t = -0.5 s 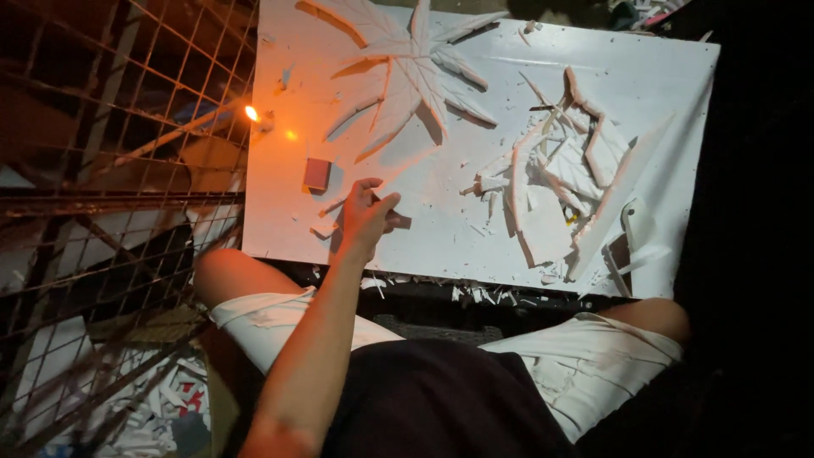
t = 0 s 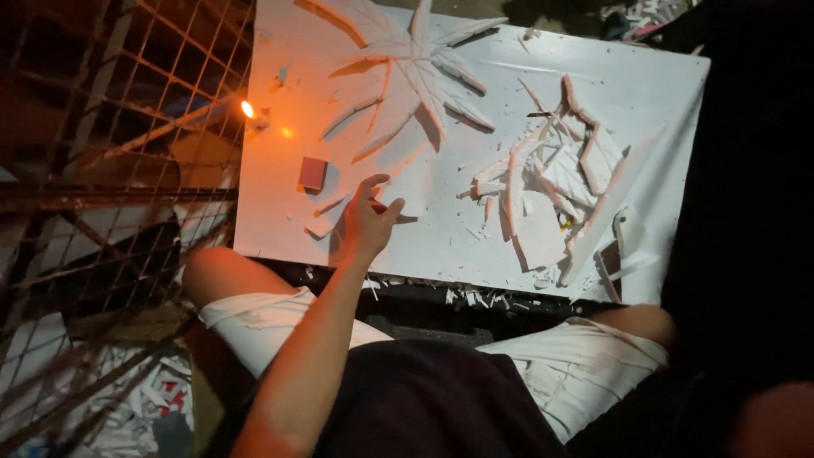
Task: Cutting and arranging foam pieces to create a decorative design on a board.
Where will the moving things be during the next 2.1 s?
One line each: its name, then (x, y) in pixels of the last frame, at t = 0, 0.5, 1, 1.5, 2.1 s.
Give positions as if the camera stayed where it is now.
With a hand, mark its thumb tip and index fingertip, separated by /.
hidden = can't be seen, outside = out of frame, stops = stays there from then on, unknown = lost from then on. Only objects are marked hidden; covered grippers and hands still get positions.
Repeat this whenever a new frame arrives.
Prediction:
blue utility knife: hidden (440, 171) (447, 168) (455, 190) (427, 190)
flat triangular white foam piece: (408, 187) (387, 194) (404, 193) (404, 188) (407, 180)
left hand: (401, 205)/(387, 185) (378, 214)/(358, 206) (401, 218)/(391, 199) (409, 211)/(392, 187) (397, 206)/(394, 181)

